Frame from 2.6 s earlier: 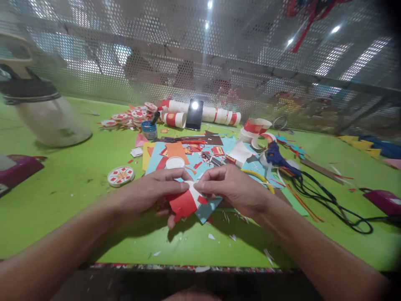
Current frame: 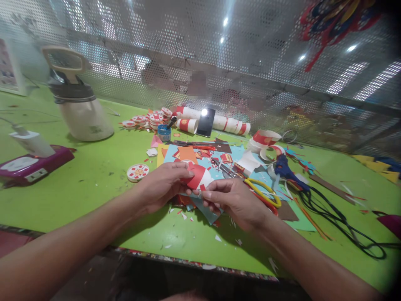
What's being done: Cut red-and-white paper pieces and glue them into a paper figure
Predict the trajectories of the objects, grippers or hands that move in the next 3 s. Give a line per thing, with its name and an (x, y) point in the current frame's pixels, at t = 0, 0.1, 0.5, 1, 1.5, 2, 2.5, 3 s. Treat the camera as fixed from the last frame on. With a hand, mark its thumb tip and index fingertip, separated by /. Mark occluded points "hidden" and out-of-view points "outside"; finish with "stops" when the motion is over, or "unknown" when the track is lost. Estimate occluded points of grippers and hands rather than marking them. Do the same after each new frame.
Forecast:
red-and-white paper figure: (199, 178) (199, 178) (198, 177) (198, 180) (198, 180) (199, 179) (183, 160) (184, 164)
left hand: (198, 175)/(200, 179) (198, 175)/(200, 179) (197, 174)/(199, 178) (197, 175)/(193, 179) (198, 175)/(196, 178) (198, 175)/(197, 178) (181, 159)/(176, 159) (184, 162)/(180, 164)
right hand: (201, 194)/(204, 202) (201, 194)/(205, 202) (204, 191)/(206, 199) (206, 186)/(208, 200) (202, 190)/(207, 202) (203, 191)/(208, 204) (224, 169)/(227, 181) (210, 167)/(210, 164)

